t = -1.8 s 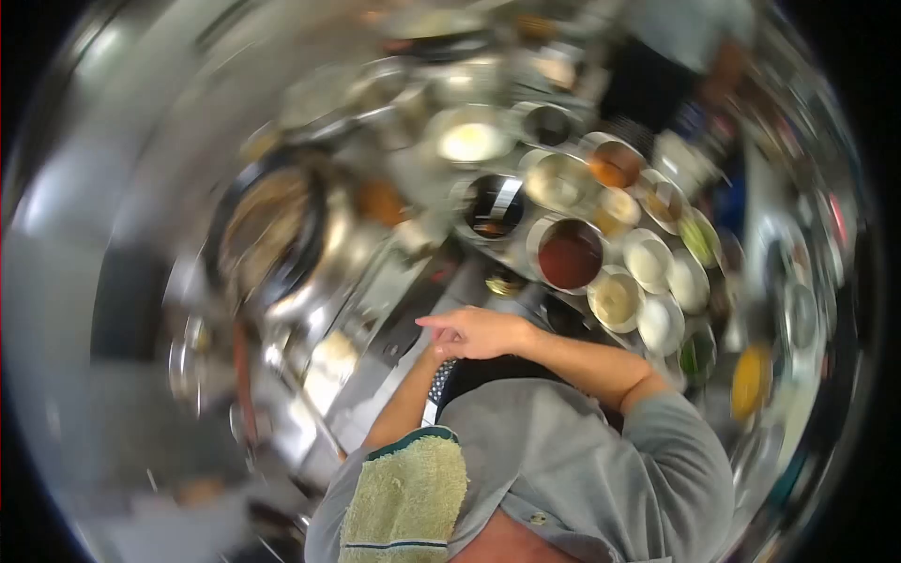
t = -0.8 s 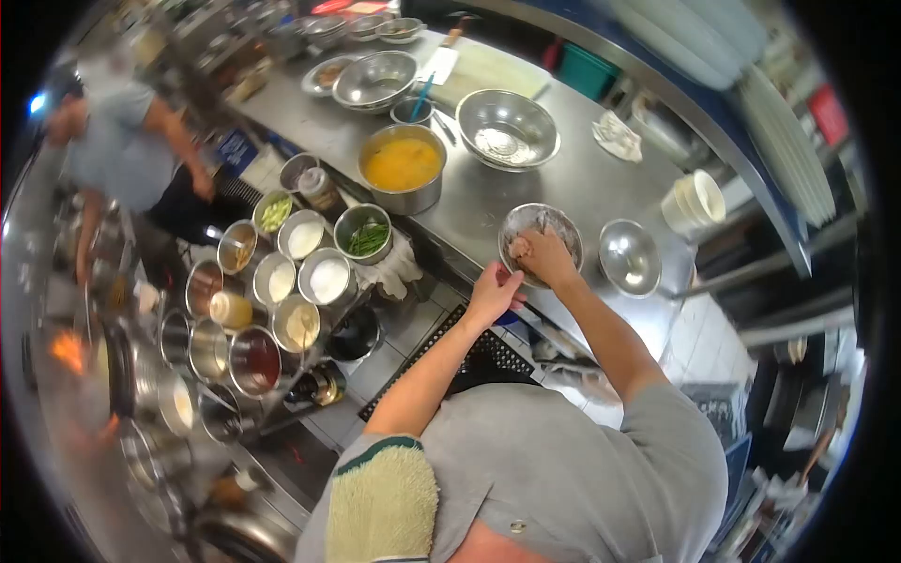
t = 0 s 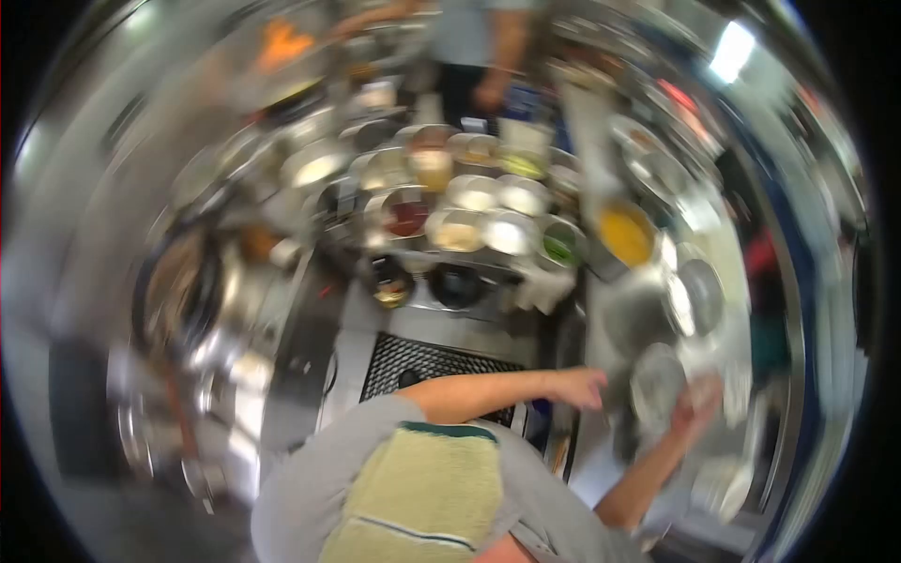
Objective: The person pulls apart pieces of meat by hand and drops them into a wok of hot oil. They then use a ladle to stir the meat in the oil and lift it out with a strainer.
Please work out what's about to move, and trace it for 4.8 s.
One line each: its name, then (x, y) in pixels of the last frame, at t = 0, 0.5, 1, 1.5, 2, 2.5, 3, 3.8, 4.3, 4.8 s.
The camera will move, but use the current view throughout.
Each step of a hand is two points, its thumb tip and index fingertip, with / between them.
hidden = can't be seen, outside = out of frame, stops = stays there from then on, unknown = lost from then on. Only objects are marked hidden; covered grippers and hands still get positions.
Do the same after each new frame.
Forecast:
clump of raw meat pieces: (695, 400) (299, 284) (226, 312) (226, 320) (225, 330) (215, 331) (214, 313) (217, 312) (196, 308) (199, 301)
left hand: (598, 405)/(605, 386) (292, 269)/(310, 261) (225, 312)/(230, 299) (233, 299)/(236, 293) (202, 322)/(216, 309) (203, 324)/(211, 313) (201, 303)/(205, 300) (209, 315)/(217, 303) (191, 303)/(197, 296) (192, 301)/(194, 296)
right hand: (713, 385)/(706, 387) (311, 283)/(309, 249) (217, 316)/(217, 309) (227, 302)/(226, 302) (213, 315)/(209, 322) (207, 313)/(195, 316) (212, 294)/(205, 301) (180, 241)/(176, 245) (197, 295)/(187, 299) (192, 255)/(194, 262)

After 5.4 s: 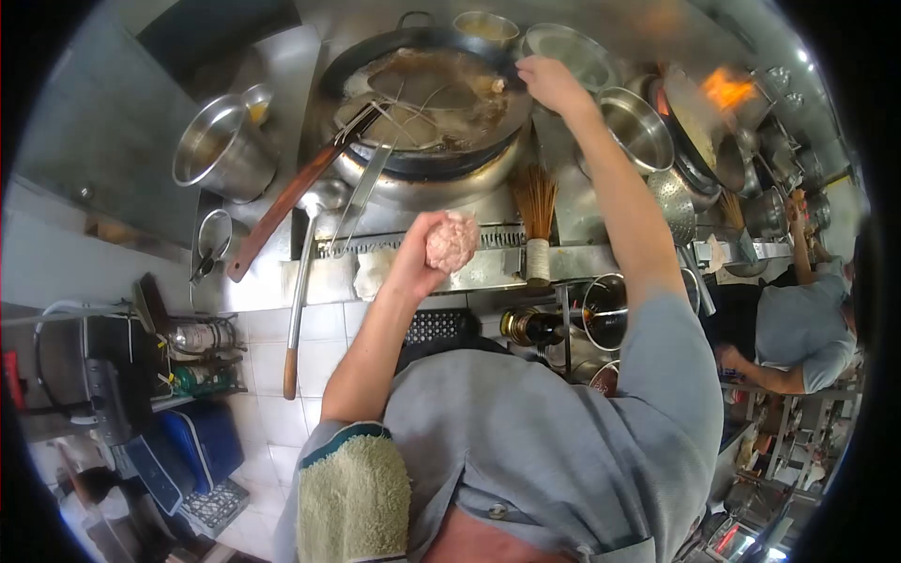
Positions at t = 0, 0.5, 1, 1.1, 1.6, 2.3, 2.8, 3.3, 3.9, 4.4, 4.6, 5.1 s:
clump of raw meat pieces: (450, 243) (444, 227) (449, 213) (447, 214) (434, 219) (450, 244) (449, 225) (439, 226) (441, 226) (437, 228) (447, 214) (439, 227)
left hand: (441, 210)/(462, 214) (455, 206)/(456, 194) (448, 188)/(454, 185) (449, 184)/(455, 185) (436, 189)/(435, 184) (450, 213)/(453, 216) (444, 191)/(452, 187) (429, 198)/(445, 203) (439, 197)/(446, 191) (446, 224)/(445, 201) (458, 217)/(457, 195) (447, 220)/(448, 206)
right hand: (517, 84)/(514, 71) (506, 188)/(492, 177) (476, 184)/(462, 162) (472, 183)/(460, 159) (501, 181)/(486, 178) (510, 108)/(506, 105) (474, 210)/(470, 204) (517, 151)/(508, 150) (465, 207)/(446, 185) (459, 204)/(459, 202) (459, 198)/(457, 189) (497, 99)/(491, 102)

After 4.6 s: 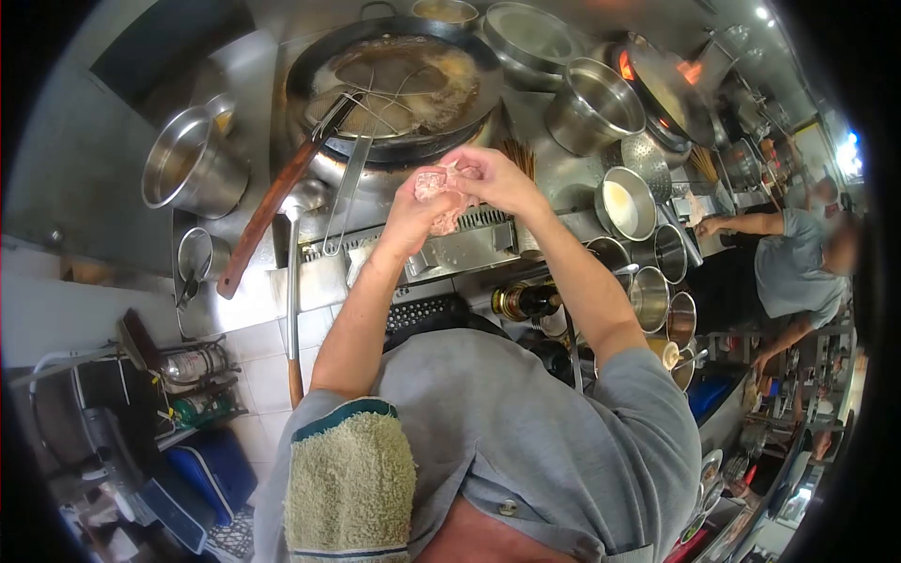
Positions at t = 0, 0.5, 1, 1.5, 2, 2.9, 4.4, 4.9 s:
clump of raw meat pieces: (442, 196) (435, 210) (439, 226) (439, 204) (449, 181) (449, 172) (479, 145) (486, 157)
left hand: (454, 197)/(449, 175) (443, 202)/(441, 187) (449, 218)/(448, 204) (446, 177)/(451, 168) (473, 170)/(468, 161) (461, 150)/(456, 146) (500, 140)/(492, 127) (498, 132)/(497, 127)
right hand: (453, 178)/(449, 170) (478, 77)/(471, 81) (449, 75)/(443, 66) (478, 160)/(466, 138) (485, 163)/(468, 135) (473, 147)/(462, 124) (514, 139)/(504, 129) (515, 136)/(505, 126)

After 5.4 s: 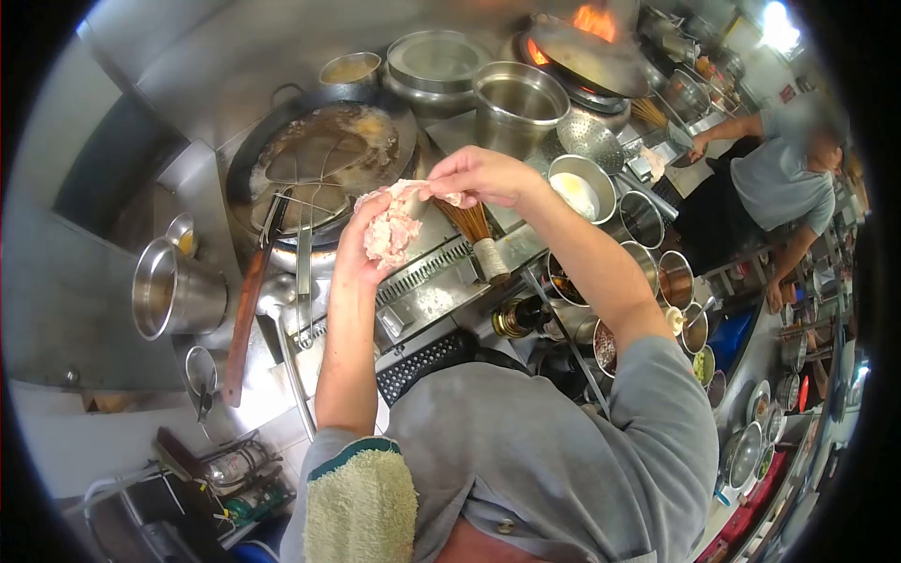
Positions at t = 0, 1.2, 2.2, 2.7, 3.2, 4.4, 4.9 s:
clump of raw meat pieces: (391, 228) (418, 235) (376, 296) (407, 275) (478, 293) (590, 444) (578, 468)
left hand: (385, 197)/(395, 190) (417, 200)/(421, 189) (371, 264)/(380, 258) (409, 241)/(414, 238) (489, 257)/(494, 259) (613, 431)/(611, 440) (608, 453)/(605, 463)
right hand: (432, 178)/(424, 192) (438, 192)/(429, 195) (397, 132)/(382, 132) (426, 245)/(414, 231) (510, 267)/(509, 252) outside outside

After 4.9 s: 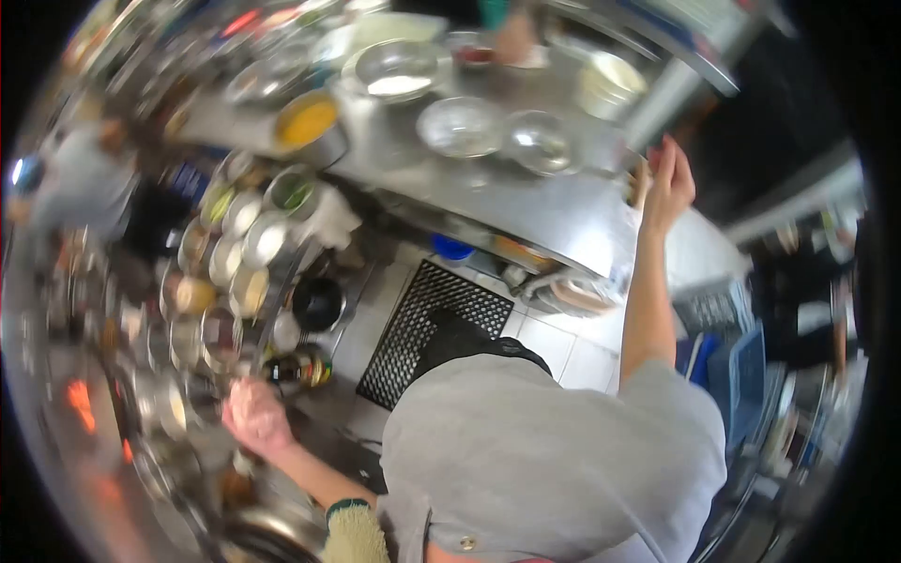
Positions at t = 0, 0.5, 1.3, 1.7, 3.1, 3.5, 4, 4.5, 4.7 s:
clump of raw meat pieces: (253, 408) (249, 500) (261, 538) (272, 540) (266, 557) (267, 554) (252, 549) (248, 546) (260, 553)
left hand: (224, 398)/(234, 388) (232, 504)/(226, 491) (264, 552)/(253, 541) (270, 551)/(263, 544) (260, 562)/outside (260, 559)/(260, 559) (241, 557)/(239, 556) (243, 553)/(241, 553) (250, 559)/(248, 558)
right hand: (658, 152)/(653, 142) (249, 496)/(230, 493) (194, 535)/(210, 531) outside (220, 537)/(227, 540) outside (229, 544)/(248, 549) (226, 541)/(229, 543) (223, 548)/(228, 551)

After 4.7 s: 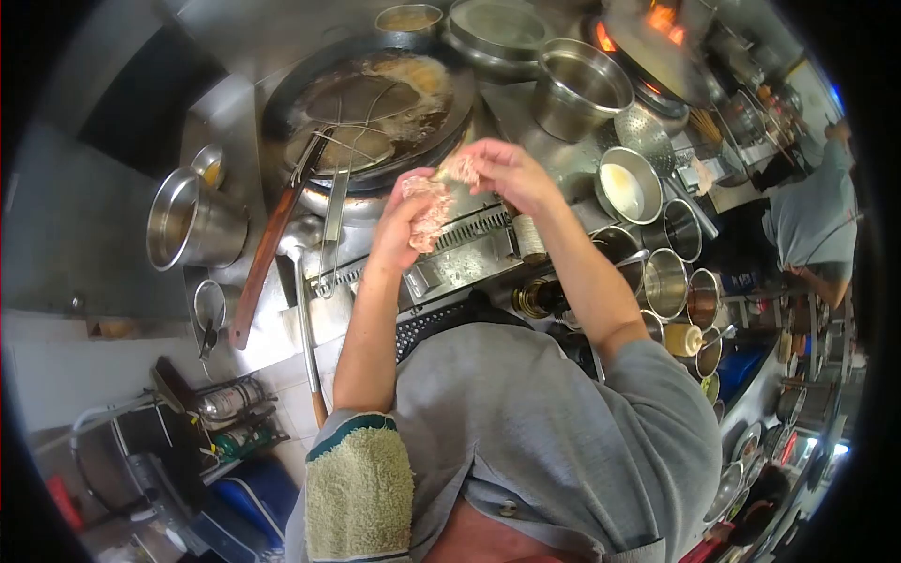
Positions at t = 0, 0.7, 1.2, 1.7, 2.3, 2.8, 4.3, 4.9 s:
clump of raw meat pieces: (428, 213) (425, 224) (417, 250) (429, 221) (426, 213) (424, 208) (417, 205) (424, 218)
left hand: (429, 189)/(429, 173) (426, 194)/(428, 196) (407, 227)/(418, 214) (417, 187)/(426, 180) (404, 192)/(417, 177) (417, 199)/(406, 179) (443, 212)/(412, 190) (446, 230)/(422, 201)
right hand: (472, 162)/(461, 158) (502, 118)/(490, 127) (359, 57)/(336, 39) (442, 202)/(419, 167) (458, 180)/(453, 174) (444, 187)/(439, 180) (457, 202)/(447, 196) (526, 116)/(515, 117)

